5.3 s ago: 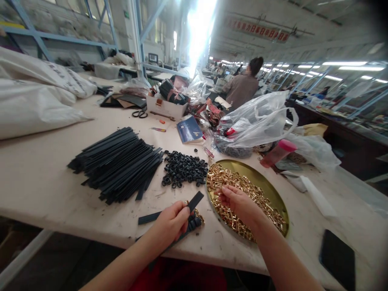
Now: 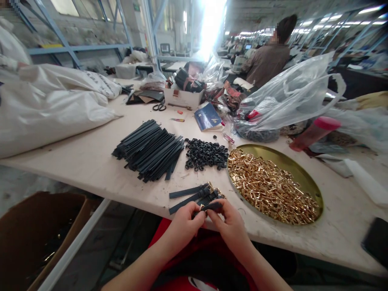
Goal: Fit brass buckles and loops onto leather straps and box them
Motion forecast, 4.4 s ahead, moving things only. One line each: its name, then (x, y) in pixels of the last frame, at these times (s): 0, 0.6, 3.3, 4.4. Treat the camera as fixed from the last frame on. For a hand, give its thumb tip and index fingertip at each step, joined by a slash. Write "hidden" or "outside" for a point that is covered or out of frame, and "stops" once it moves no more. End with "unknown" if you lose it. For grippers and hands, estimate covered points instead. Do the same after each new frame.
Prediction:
black leather strap: (205, 209) (208, 200) (199, 196) (205, 220)
left hand: (205, 213)/(203, 219) (208, 203)/(204, 210) (203, 197)/(200, 195) (206, 228)/(206, 221)
right hand: (209, 210)/(209, 208) (210, 202)/(211, 202) (219, 188)/(203, 194) (210, 218)/(208, 220)

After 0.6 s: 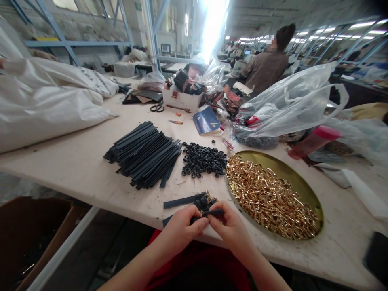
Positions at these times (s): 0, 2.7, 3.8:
black leather strap: (206, 215) (197, 211) (203, 238)
left hand: (207, 219)/(201, 226) (201, 213)/(198, 209) (204, 249)/(203, 240)
right hand: (208, 216)/(209, 216) (219, 204)/(201, 208) (208, 236)/(206, 238)

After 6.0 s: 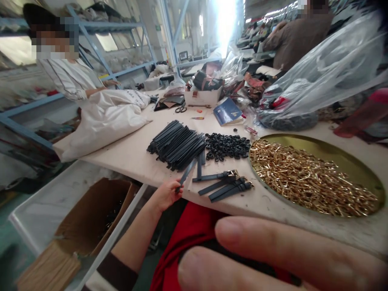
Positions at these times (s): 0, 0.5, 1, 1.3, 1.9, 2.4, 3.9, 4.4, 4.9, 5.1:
black leather strap: (187, 172) (193, 193) (196, 174) (197, 167) (199, 157) (205, 156) hidden hidden (218, 186) (218, 182)
left hand: (182, 186)/(187, 181) (189, 219)/(202, 200) (205, 173)/(208, 168) (200, 162)/(203, 162) (194, 157)/(199, 155) (200, 159)/(202, 156) unknown

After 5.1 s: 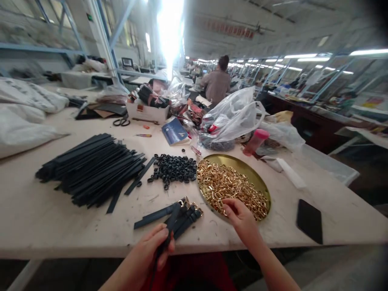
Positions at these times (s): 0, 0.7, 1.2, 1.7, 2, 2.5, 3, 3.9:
black leather strap: (166, 236) (181, 221) (182, 236) (183, 222) (184, 216) (192, 218) (192, 220) (179, 235)
brass buckle: hidden (209, 188) (195, 219) (195, 213) (194, 210) hidden hidden (195, 227)
left hand: (170, 228)/(172, 240) (192, 207)/(192, 214) (195, 222)/(190, 230) (192, 219)/(190, 226) (192, 216)/(191, 221) unknown
right hand: (224, 205)/(222, 202) (207, 187)/(206, 196) (198, 225)/(197, 225) (193, 222)/(195, 223) (193, 215)/(191, 224) (197, 217)/(194, 223) (200, 218)/(197, 226) (193, 234)/(191, 221)

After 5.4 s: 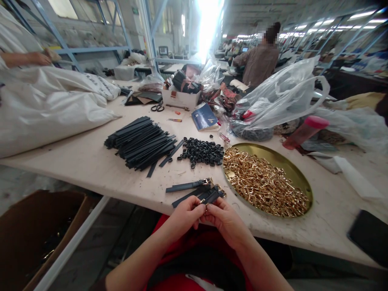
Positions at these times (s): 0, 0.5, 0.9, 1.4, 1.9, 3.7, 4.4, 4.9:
black leather strap: (201, 206) (203, 199) (202, 200) (204, 203) (193, 178) (200, 194) (207, 206) (211, 222)
left hand: (206, 206)/(203, 210) (204, 205)/(202, 207) (203, 203)/(201, 207) (207, 208)/(201, 214) (197, 177)/(197, 182) unknown
right hand: (207, 205)/(205, 202) (208, 196)/(207, 201) (205, 198)/(204, 200) (205, 202)/(208, 206) (212, 163)/(210, 165) (206, 181)/(202, 187) (212, 200)/(213, 202) (214, 224)/(211, 225)

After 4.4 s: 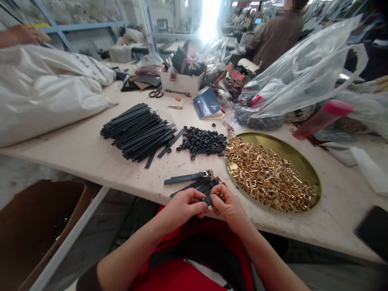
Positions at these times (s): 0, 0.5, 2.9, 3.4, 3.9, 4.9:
black leather strap: (205, 201) (209, 219) hidden hidden hidden hidden
black leather strap: (171, 143) (171, 143) (171, 143) (171, 143) (175, 140) (184, 143)
left hand: (207, 207)/(206, 202) (210, 227)/(209, 217) unknown
right hand: (210, 195)/(212, 197) (211, 220)/(208, 221) unknown

